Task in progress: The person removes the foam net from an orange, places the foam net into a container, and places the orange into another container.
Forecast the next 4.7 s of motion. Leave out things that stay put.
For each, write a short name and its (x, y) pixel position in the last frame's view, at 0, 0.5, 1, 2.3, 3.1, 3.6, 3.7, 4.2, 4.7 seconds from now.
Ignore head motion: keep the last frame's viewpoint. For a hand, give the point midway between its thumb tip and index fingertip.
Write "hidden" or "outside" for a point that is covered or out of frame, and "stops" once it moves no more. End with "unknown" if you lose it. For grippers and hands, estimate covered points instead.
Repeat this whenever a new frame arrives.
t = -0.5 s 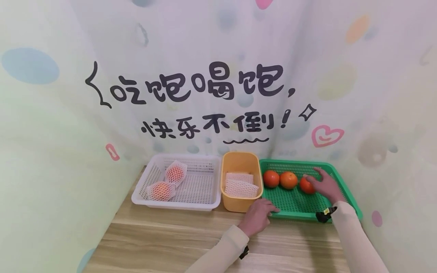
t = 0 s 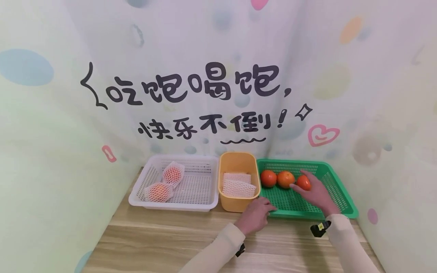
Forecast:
orange: (159, 193) (159, 193) (159, 193) (159, 193) (160, 192) (161, 192) (161, 191) (171, 187) (184, 187)
white foam net: (158, 193) (158, 193) (158, 193) (158, 193) (163, 192) (163, 192) (164, 192) (173, 188) (187, 186)
left hand: (272, 212) (271, 206) (251, 190) (169, 180) (161, 192) (162, 192) (163, 191) (173, 186) (187, 185)
right hand: (294, 177) (277, 191) (263, 208) stops

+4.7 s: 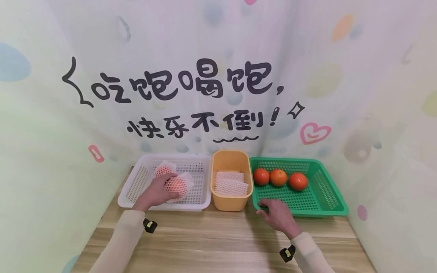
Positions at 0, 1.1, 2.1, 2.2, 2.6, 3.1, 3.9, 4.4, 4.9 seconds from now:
orange: (175, 187) (203, 202) (226, 221) (229, 222) (230, 228) (229, 232) stops
white foam net: (178, 187) (204, 200) (226, 220) (229, 222) (230, 227) (229, 230) (229, 230) (229, 229) (228, 226)
left hand: (178, 185) (199, 200) (222, 219) (223, 221) (226, 222) (228, 223) (227, 224) (225, 225) (225, 221)
right hand: (256, 209) (255, 205) (233, 215) (232, 217) (229, 223) (229, 222) (228, 225) (231, 225) (227, 225)

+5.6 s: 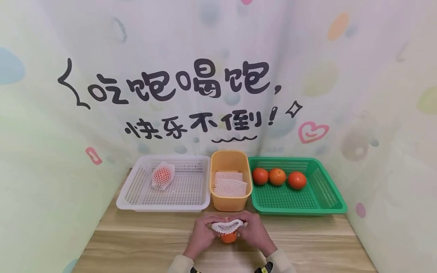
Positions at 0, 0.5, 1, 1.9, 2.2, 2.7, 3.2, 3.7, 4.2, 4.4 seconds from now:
orange: (228, 234) (229, 235) (228, 236) (228, 233) (229, 234) (228, 234) (229, 233) (229, 233) (232, 229) (238, 220)
white foam net: (227, 226) (225, 221) (222, 216) (228, 176) (230, 168) (232, 168) (231, 169) stops
left hand: (224, 225) (223, 220) (219, 215) (220, 178) (222, 169) (223, 164) (223, 164) (223, 160) (225, 164) (230, 169)
right hand: (231, 224) (225, 224) (224, 229) (225, 230) (225, 230) (225, 229) (225, 229) (225, 229) (230, 225) (236, 217)

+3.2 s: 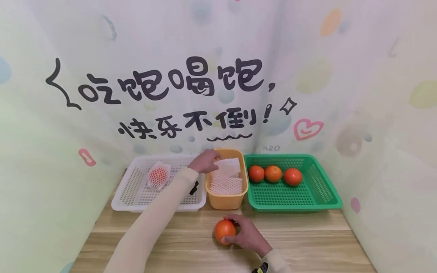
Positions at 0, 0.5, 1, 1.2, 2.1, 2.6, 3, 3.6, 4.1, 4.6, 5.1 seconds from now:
orange: (225, 232) (225, 232) (228, 228) (233, 219) (261, 183) (280, 173) (291, 174) (303, 184) (305, 191) stops
left hand: (218, 163) (218, 159) (221, 163) (225, 168) (254, 199) (261, 207) stops
right hand: (222, 228) (222, 228) (226, 224) (231, 216) (262, 182) (279, 169) (289, 168) (299, 181) (302, 189) (303, 186) (300, 179)

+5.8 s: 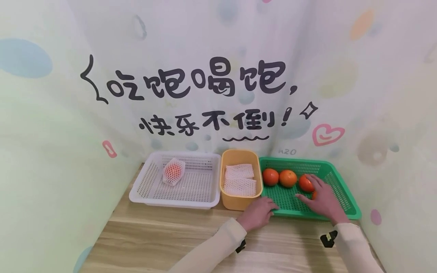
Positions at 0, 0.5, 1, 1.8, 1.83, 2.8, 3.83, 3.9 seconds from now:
left hand: (275, 211) (277, 208) (266, 197) (225, 173) (223, 172) (184, 160) (173, 169) (173, 169)
right hand: (300, 185) (284, 194) (273, 205) (272, 211) stops

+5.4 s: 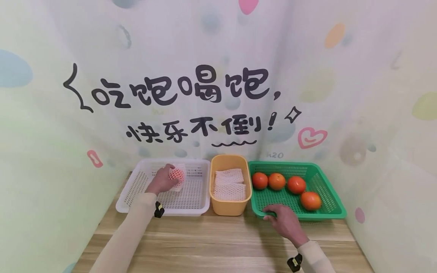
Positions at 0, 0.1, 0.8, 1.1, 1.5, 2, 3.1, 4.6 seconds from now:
orange: (176, 177) (177, 177) (190, 178) (195, 181) (203, 191) (215, 212) (229, 231) (228, 239)
white foam net: (177, 177) (178, 177) (191, 177) (196, 180) (204, 190) (215, 212) (228, 231) (227, 235)
left hand: (176, 173) (177, 173) (188, 176) (193, 180) (200, 191) (210, 213) (225, 225) (226, 230)
right hand: (262, 214) (262, 214) (262, 214) (262, 214) (260, 212) (246, 213) (228, 229) (229, 228)

